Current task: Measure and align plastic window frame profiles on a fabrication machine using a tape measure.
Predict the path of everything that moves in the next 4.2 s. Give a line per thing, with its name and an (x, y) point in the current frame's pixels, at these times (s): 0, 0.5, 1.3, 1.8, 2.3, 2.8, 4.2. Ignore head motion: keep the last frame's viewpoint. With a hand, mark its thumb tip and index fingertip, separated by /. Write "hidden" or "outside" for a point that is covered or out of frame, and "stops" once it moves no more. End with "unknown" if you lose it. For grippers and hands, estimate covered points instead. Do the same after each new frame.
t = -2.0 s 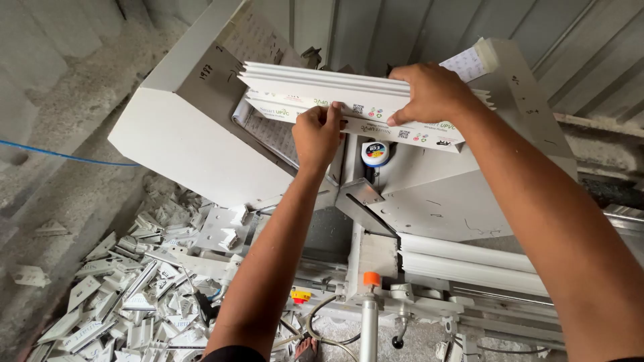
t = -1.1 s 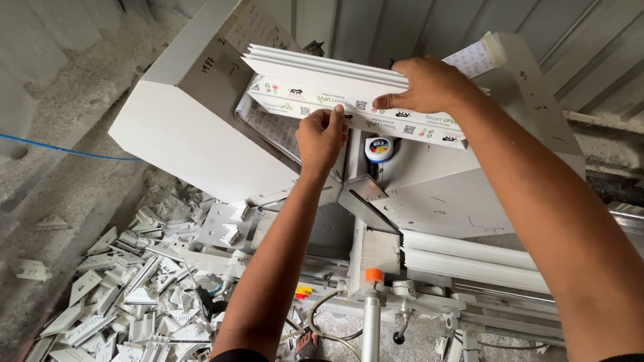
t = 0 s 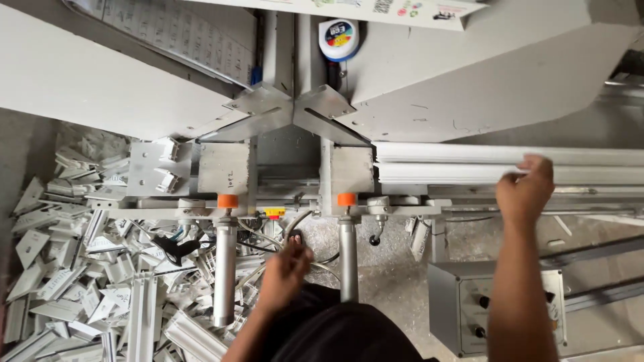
long white window profile: (533, 167) (540, 168) (536, 168) (537, 166) (539, 179) (504, 172) (445, 170)
left hand: (309, 254)/(311, 259) (340, 244)/(337, 246) (342, 254)/(338, 253) (327, 264)/(327, 264) (313, 255)/(314, 253) (281, 178)/(287, 180) (291, 161)/(298, 157)
right hand: (515, 175)/(525, 160) (523, 186)/(535, 145) (526, 191)/(525, 151) (518, 191)/(524, 149) (513, 197)/(516, 157) (504, 195)/(522, 151) (445, 225)/(469, 204)

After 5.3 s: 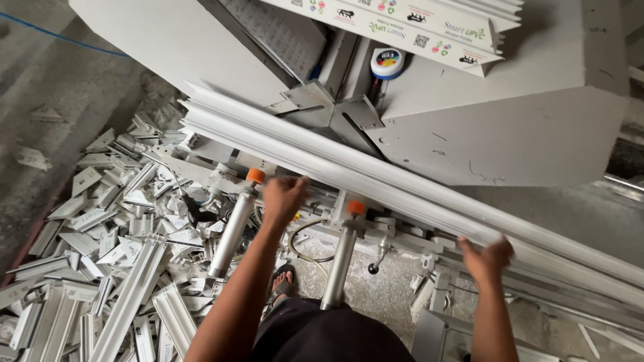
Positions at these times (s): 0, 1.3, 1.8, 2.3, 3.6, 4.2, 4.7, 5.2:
long white window profile: (453, 213) (478, 262) (510, 286) (494, 264) (452, 212) (446, 214) (449, 221) (444, 224)
right hand: (460, 240)/(506, 236) (523, 275)/(516, 261) (533, 284)/(520, 274) (550, 278)/(529, 276) (483, 217)/(502, 203) (487, 213)/(495, 209) (487, 216)/(494, 212) (485, 219)/(489, 216)

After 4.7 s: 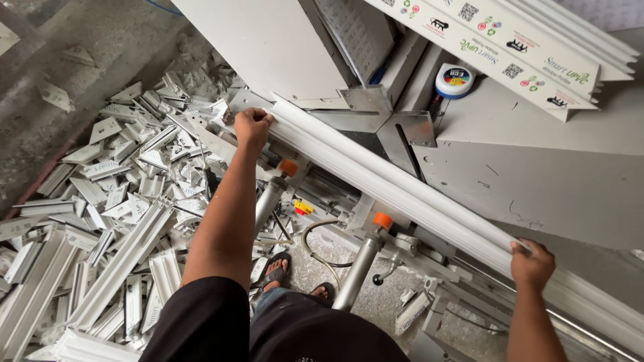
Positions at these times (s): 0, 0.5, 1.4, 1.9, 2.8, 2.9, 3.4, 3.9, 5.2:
long white window profile: (478, 241) (473, 243) (482, 238) (512, 238) (511, 239) (513, 240) (499, 230) (492, 229) (499, 233)
left hand: (271, 116)/(266, 115) (267, 115)/(263, 115) (266, 119)/(258, 113) (371, 202)/(380, 147) (357, 193)/(369, 148) (356, 194)/(369, 148) (358, 195)/(369, 148) (357, 193)/(367, 150) (356, 189)/(371, 147)
right hand: (512, 242)/(520, 240) (510, 245)/(515, 243) (515, 249)/(543, 244) outside outside outside outside outside unknown

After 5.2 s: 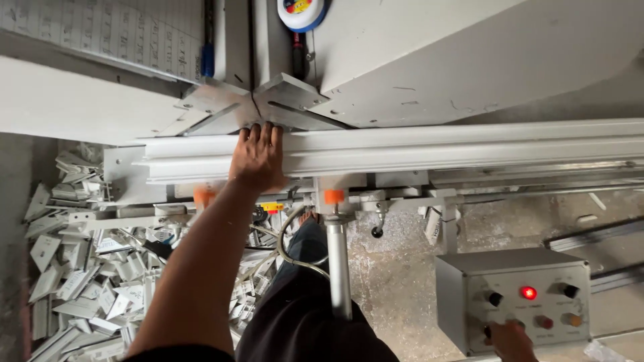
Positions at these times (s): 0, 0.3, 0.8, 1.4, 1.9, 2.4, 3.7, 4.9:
long white window profile: (443, 147) (541, 230) (509, 272) (459, 187) (516, 242) (511, 274) (504, 238) (469, 258)
left hand: (283, 174)/(274, 123) (282, 175)/(275, 119) (290, 175)/(262, 115) (292, 180)/(268, 120) (294, 175)/(271, 117) (293, 175)/(269, 118) (289, 184)/(281, 123) (284, 174)/(265, 118)

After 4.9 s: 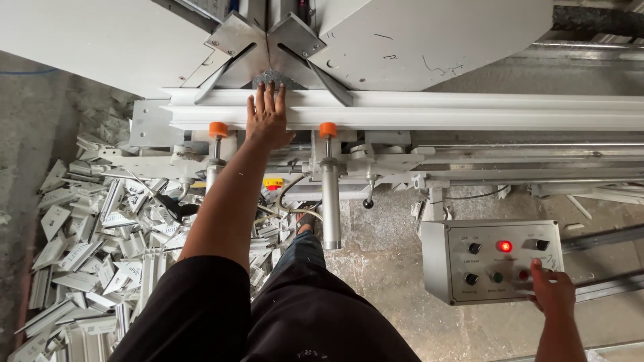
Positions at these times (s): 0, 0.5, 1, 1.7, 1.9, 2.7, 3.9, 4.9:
long white window profile: (438, 111) (480, 123) (480, 123) (480, 123) (480, 123) (480, 123) outside (604, 150)
short white grooved profile piece: hidden (278, 111) (283, 111) (275, 111) (274, 113) (253, 130) hidden hidden
black rotary switch knob: (471, 279) (471, 279) (472, 282) (473, 286) (472, 288) hidden hidden (481, 243)
left hand: (294, 135)/(280, 83) (293, 136)/(279, 83) (296, 135)/(282, 84) (293, 139)/(278, 85) (293, 140)/(279, 87) (291, 147)/(285, 97) unknown
right hand: (532, 259)/(543, 276) (529, 260)/(540, 277) (477, 271)/(488, 276) (468, 280)/(478, 282) (468, 286)/(477, 286) (500, 171)/(492, 177) (562, 176)/(540, 161) (463, 281)/(495, 291)

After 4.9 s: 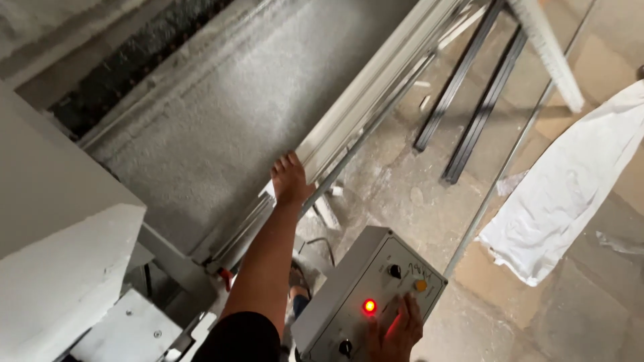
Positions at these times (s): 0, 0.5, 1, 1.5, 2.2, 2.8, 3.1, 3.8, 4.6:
long white window profile: (367, 85) (334, 86) (344, 87) (293, 97) stops
short white grooved profile piece: hidden hidden outside outside (55, 346) outside outside outside outside
black rotary switch knob: (345, 348) (345, 348) (345, 348) (345, 348) (365, 348) (378, 284) (382, 268) (353, 310) hidden
left hand: (313, 186)/(288, 154) (284, 178)/(258, 139) (278, 182)/(242, 162) outside/(324, 358) outside outside outside outside outside
right hand: (372, 318)/(403, 298) (370, 314)/(398, 295) (375, 316)/(402, 299) (362, 309)/(375, 292) (373, 303)/(375, 297) (383, 258)/(383, 252) (383, 246)/(382, 238) (352, 284)/(360, 268) outside

